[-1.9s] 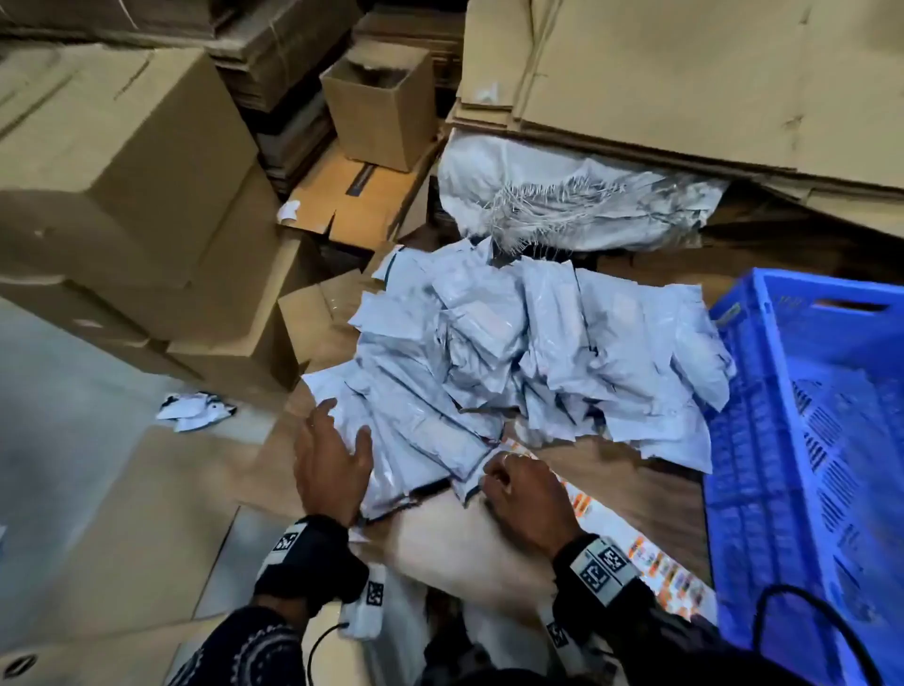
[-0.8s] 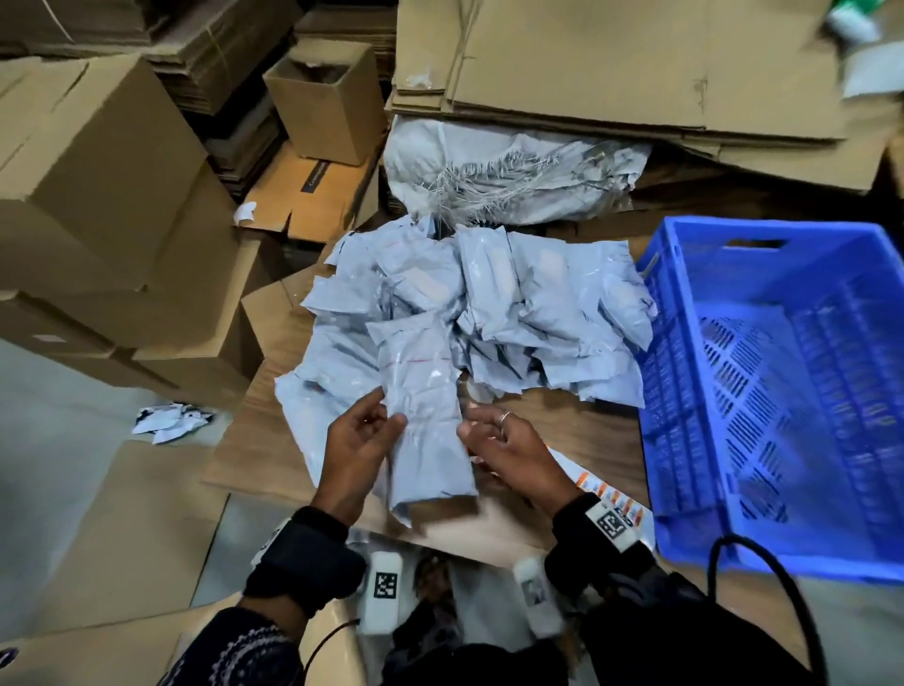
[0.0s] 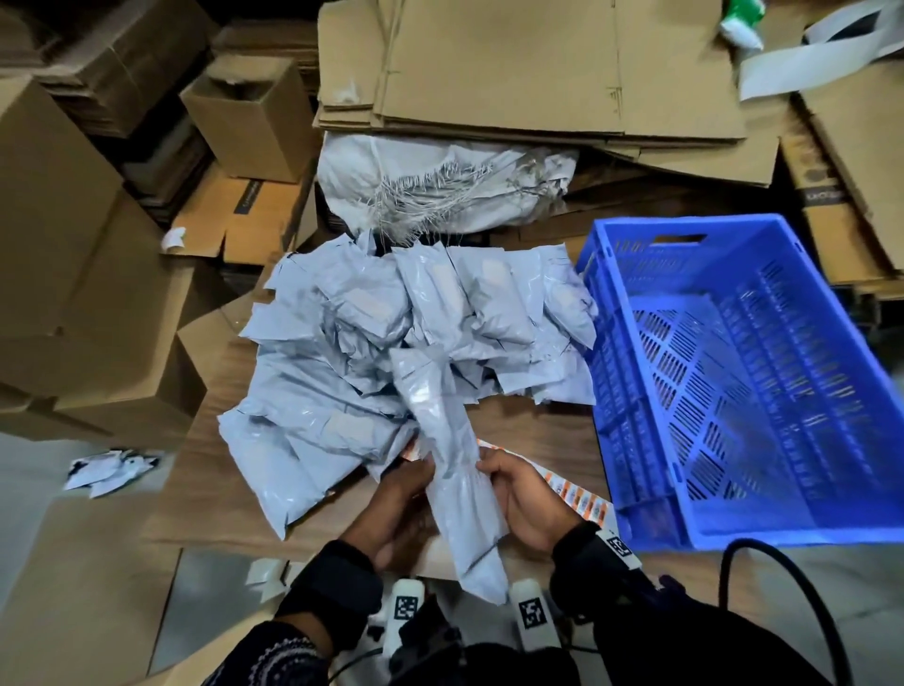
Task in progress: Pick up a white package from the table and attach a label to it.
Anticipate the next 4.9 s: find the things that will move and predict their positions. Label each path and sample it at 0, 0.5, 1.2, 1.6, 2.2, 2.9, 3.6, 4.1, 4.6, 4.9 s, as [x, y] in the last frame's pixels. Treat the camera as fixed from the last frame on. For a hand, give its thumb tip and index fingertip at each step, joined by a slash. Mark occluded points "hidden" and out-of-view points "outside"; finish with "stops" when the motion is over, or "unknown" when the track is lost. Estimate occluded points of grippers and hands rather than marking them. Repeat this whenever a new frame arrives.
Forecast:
white plastic mailer package: [452, 467] [431, 485] [470, 449] [463, 469] [458, 479] [445, 520] [456, 500] [455, 468] stops
white plastic mailer package: [322, 413] [322, 413] [291, 423] [292, 415] stops
strip of orange barcode labels: [565, 491] [565, 491] [565, 491] [565, 491] [565, 491] [506, 476] [543, 496] [540, 498] stops
left hand: [445, 460]/[464, 465] [423, 462]/[419, 438] [276, 398]/[258, 414] [268, 385]/[230, 412] [415, 496]/[401, 487] [433, 516]/[424, 506] [448, 499]/[424, 447] [528, 543]/[533, 530] [521, 531]/[529, 517] [520, 513]/[536, 480]
right hand: [470, 465]/[447, 461] [424, 500]/[442, 430] [461, 502]/[502, 428] [449, 524]/[499, 455] [456, 534]/[494, 468] [538, 510]/[558, 470] [567, 552]/[589, 529] [550, 553]/[552, 525] [546, 536]/[550, 535] [548, 532]/[548, 531]

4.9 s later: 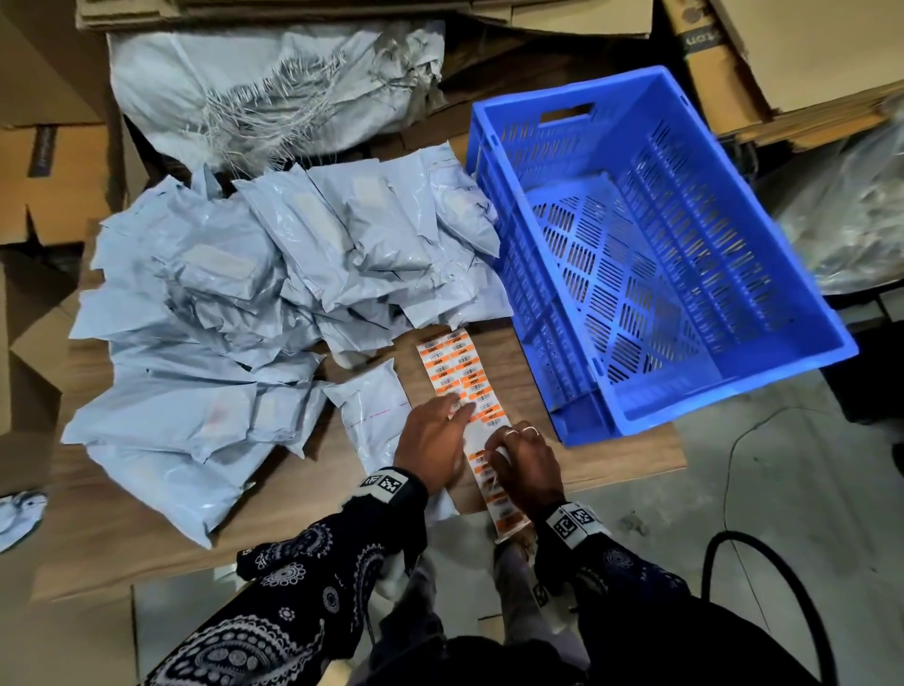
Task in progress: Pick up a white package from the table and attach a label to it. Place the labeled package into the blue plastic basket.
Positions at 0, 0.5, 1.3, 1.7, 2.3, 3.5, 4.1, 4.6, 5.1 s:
white plastic mailer package: [376, 421] [376, 421] [376, 421] [392, 455] [391, 453] [394, 452] [402, 437] [567, 225] [595, 190]
strip of orange barcode labels: [477, 424] [484, 420] [503, 392] [495, 391] stops
small orange barcode label: hidden hidden hidden [468, 429] [396, 440] [398, 436] [419, 419] [579, 204] [605, 186]
left hand: [459, 444]/[469, 407] [457, 403]/[462, 382] [471, 355]/[491, 330] [360, 446]/[357, 424] [375, 480]/[374, 428] [379, 441]/[371, 433] [392, 433]/[384, 421] [477, 239]/[472, 202] [574, 293]/[579, 276]
right hand: [490, 453]/[490, 452] [499, 439]/[504, 440] [515, 426]/[516, 429] [478, 432]/[486, 430] [400, 443]/[400, 437] [413, 426]/[406, 419] [427, 404]/[427, 403] [594, 226]/[580, 228] [604, 202]/[601, 197]

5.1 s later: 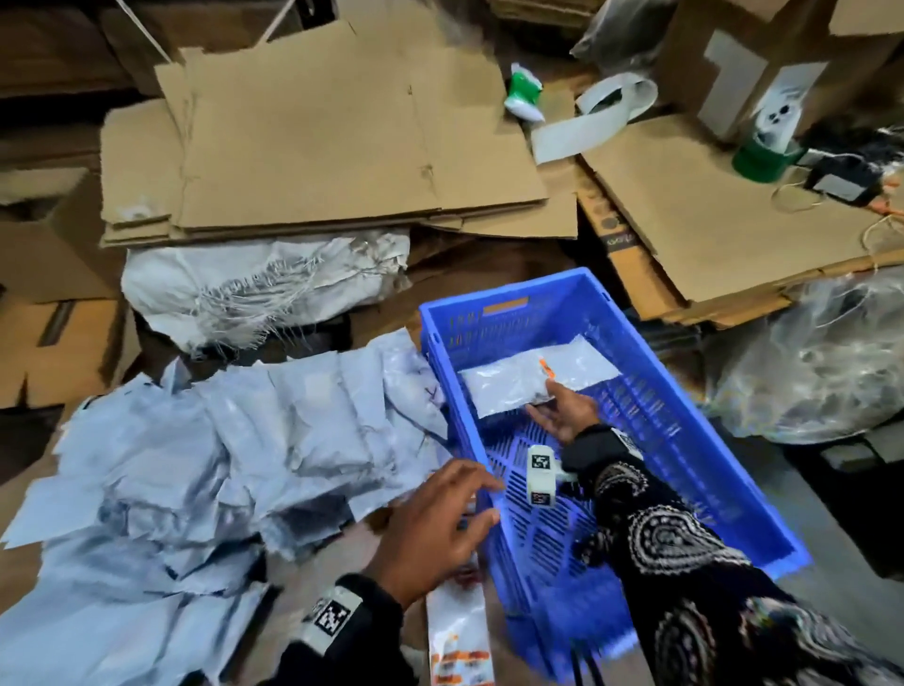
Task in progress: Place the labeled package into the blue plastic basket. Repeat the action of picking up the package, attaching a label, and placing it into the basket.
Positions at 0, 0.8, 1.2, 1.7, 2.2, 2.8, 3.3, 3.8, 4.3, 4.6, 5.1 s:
white plastic mailer package: [534, 376] [510, 371] [517, 376] stops
white plastic mailer package: [92, 634] [92, 634] [92, 634] [104, 634] [123, 625] [157, 665] [323, 659] [351, 620] stops
strip of orange barcode labels: [459, 622] [459, 622] [459, 622] [459, 622] [459, 622] [459, 622] [459, 622] [459, 622] [442, 610] stops
small orange barcode label: [545, 369] [511, 367] hidden hidden hidden [509, 369] stops
left hand: [497, 509]/[503, 488] [462, 584]/[463, 535] [263, 661]/[276, 615] [26, 677]/outside [52, 642]/[20, 660] outside/[64, 679] outside/[267, 650] outside/[331, 650] outside/[334, 636] outside/[334, 636] outside/[333, 642]
right hand: [544, 387]/[540, 383] [535, 366]/[524, 391] [436, 397]/[441, 421] [134, 631]/[133, 630] [142, 665]/[141, 642] [177, 632]/[189, 626] [346, 598]/[361, 593] [436, 588]/[427, 576] [451, 658]/[453, 627] [451, 658]/[453, 644] [445, 628]/[454, 634]

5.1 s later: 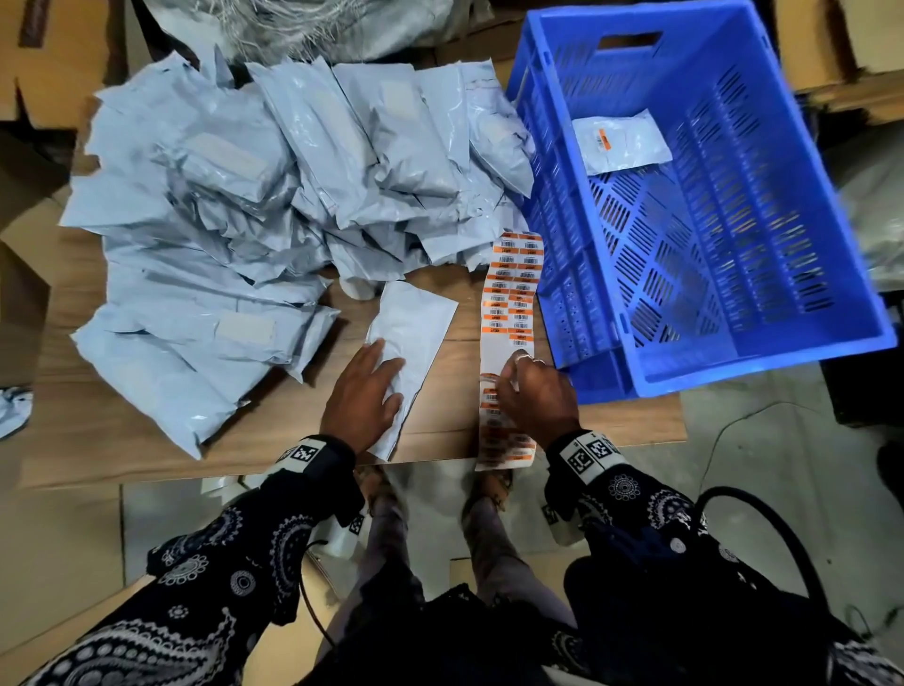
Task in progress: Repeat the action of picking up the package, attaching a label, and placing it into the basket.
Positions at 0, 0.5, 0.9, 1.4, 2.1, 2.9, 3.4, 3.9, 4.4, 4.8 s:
white plastic mailer package: [404, 361] [403, 368] [388, 392] [386, 392] [387, 393] [388, 391] [389, 355] [499, 232] [687, 112] [610, 133]
small orange barcode label: hidden [465, 359] [400, 347] [399, 346] [401, 345] [403, 347] [414, 294] [539, 146] [742, 64] [642, 118]
left hand: [393, 405]/[399, 368] [388, 418]/[395, 371] [379, 429]/[384, 360] [382, 427]/[389, 344] [381, 427]/[383, 336] [374, 424]/[376, 351] [376, 382]/[396, 326] [456, 249]/[461, 196] [558, 175]/[569, 168] [507, 269]/[511, 251]
right hand: [508, 366]/[513, 374] [473, 360]/[484, 366] [402, 357]/[415, 353] [399, 352]/[412, 350] [415, 348]/[417, 347] [416, 347]/[422, 341] [423, 332]/[425, 339] [534, 219]/[521, 224] [692, 119]/[692, 116] [595, 138]/[606, 147]

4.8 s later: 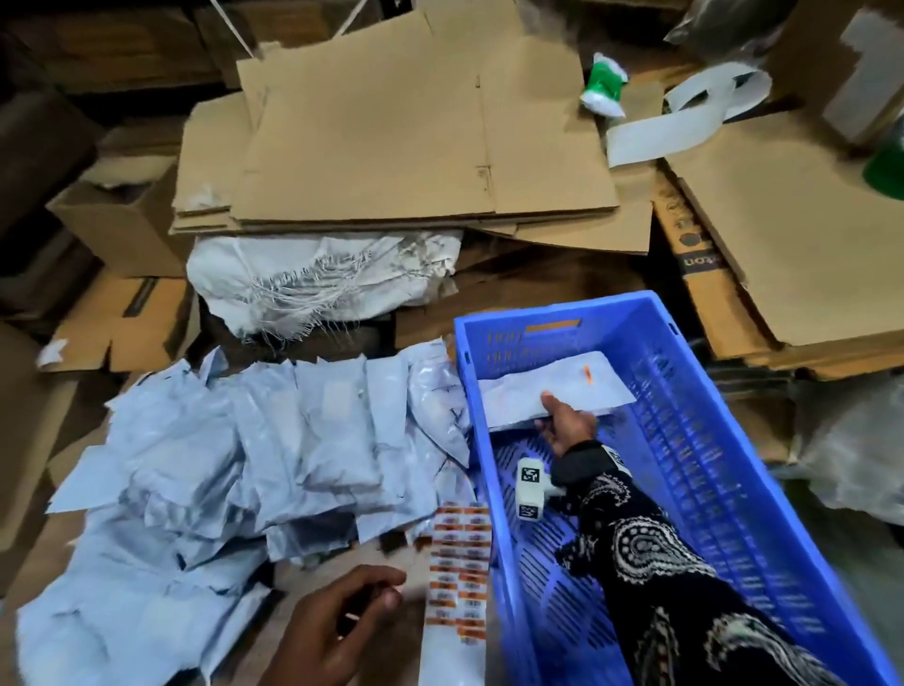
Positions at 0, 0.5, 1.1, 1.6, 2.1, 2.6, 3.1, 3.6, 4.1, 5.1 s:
white plastic mailer package: [555, 392] [555, 396] [542, 411] stops
white plastic mailer package: [78, 644] [78, 644] [78, 644] [85, 673] outside outside [287, 659] [288, 660] [297, 668] [290, 678]
strip of orange barcode labels: [456, 622] [456, 622] [456, 622] [456, 622] [456, 622] [456, 622] [459, 645] [450, 651] stops
small orange barcode label: hidden hidden hidden hidden hidden hidden hidden hidden outside [272, 671]
left hand: [398, 597]/[402, 576] [330, 612]/[339, 594] [119, 629]/[125, 622] outside outside outside outside/[250, 655] outside/[252, 659] outside/[252, 659] outside/[256, 677]
right hand: [540, 398]/[550, 406] [561, 404]/[566, 427] [262, 521]/[270, 519] outside outside outside outside outside outside [286, 658]/[293, 646]

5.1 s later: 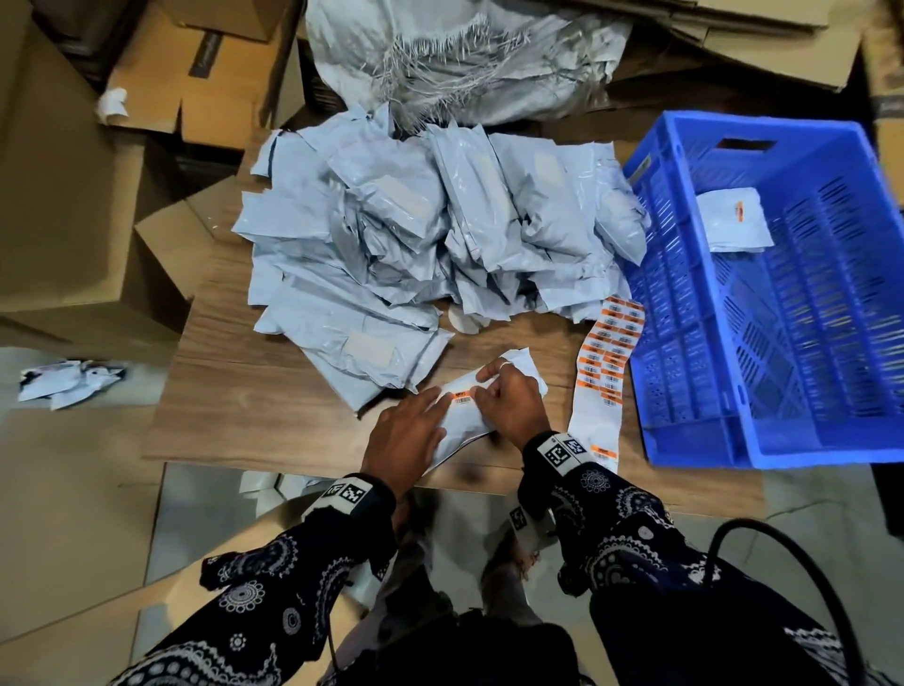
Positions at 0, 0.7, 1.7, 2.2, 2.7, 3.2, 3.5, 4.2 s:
white plastic mailer package: [470, 406] [472, 402] [513, 350] [667, 295] [863, 233] [840, 211] [757, 256] [757, 264]
small orange barcode label: [460, 397] [464, 394] [511, 337] [654, 278] [841, 213] [836, 189] [753, 237] [758, 247]
left hand: [438, 437]/[445, 401] [433, 448]/[446, 401] [491, 384]/[482, 341] [627, 280]/[598, 288] [787, 228]/[744, 241] [696, 254]/[700, 251] [603, 303]/[607, 299] [581, 322]/[589, 318]
right hand: [472, 390]/[479, 382] [475, 383]/[478, 384] [563, 334]/[588, 328] [656, 288]/[635, 280] [819, 227]/[777, 224] [823, 206]/[795, 218] [737, 248]/[720, 265] [756, 244]/[768, 268]

